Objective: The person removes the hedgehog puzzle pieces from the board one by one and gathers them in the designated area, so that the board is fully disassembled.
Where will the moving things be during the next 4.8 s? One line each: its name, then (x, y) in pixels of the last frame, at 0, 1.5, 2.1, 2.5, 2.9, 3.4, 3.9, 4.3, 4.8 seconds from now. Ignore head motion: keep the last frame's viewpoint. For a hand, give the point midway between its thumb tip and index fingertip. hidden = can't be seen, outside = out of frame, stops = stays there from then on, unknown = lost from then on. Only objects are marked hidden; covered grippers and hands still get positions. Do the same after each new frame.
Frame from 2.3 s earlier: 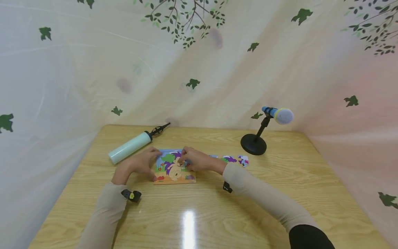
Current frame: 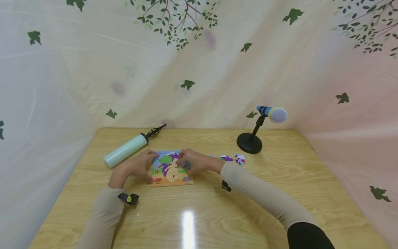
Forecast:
puzzle piece with red flower and blue sky: (184, 165) (187, 166) (189, 166) (203, 169) (217, 172) (234, 174) (242, 174) stops
right hand: (183, 168) (188, 170) (190, 169) (203, 169) (219, 173) (236, 176) (244, 176) stops

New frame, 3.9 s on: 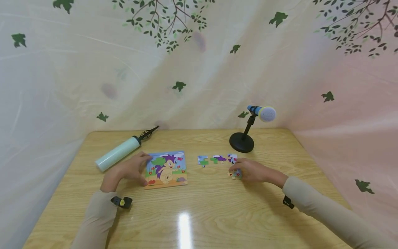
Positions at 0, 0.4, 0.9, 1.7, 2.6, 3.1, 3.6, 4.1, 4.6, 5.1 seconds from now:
right hand: (236, 175) (237, 174) (237, 173) (191, 167) (165, 168) (164, 168) (164, 170) stops

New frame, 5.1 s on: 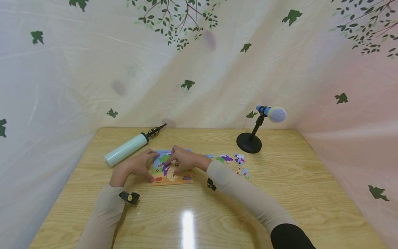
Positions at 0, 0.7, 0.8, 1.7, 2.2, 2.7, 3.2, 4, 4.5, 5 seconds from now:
puzzle piece with hedgehog chest: (172, 167) (172, 166) (172, 166) (174, 163) (171, 159) (169, 158) (168, 162) (188, 165) (215, 167) (227, 171)
right hand: (170, 170) (172, 167) (173, 167) (173, 165) (171, 160) (167, 160) (169, 164) (187, 165) (215, 166) (227, 170)

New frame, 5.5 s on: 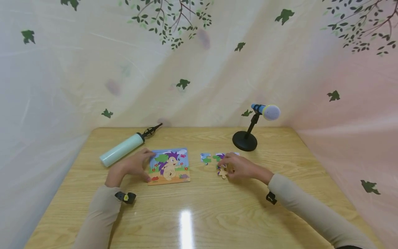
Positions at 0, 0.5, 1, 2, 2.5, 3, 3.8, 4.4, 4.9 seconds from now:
right hand: (223, 170) (225, 170) (223, 170) (181, 165) (165, 166) (161, 168) stops

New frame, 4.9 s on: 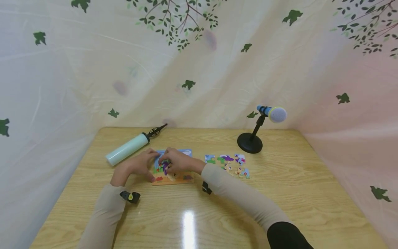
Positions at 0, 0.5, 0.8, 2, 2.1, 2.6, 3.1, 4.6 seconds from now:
puzzle piece with purple spines and flower: (162, 167) (163, 167) (163, 167) (177, 166) (179, 166) (200, 168) (209, 171) (214, 171)
right hand: (163, 168) (163, 168) (164, 168) (176, 169) (179, 170) (197, 170) (209, 172) (212, 174)

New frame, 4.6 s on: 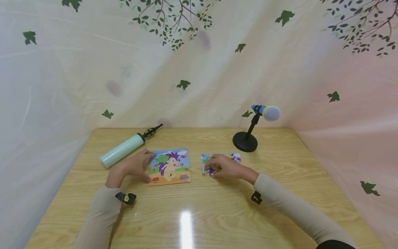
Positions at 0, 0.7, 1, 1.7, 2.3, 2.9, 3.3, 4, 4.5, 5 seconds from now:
right hand: (209, 173) (209, 173) (209, 173) (195, 171) (180, 174) (178, 176) stops

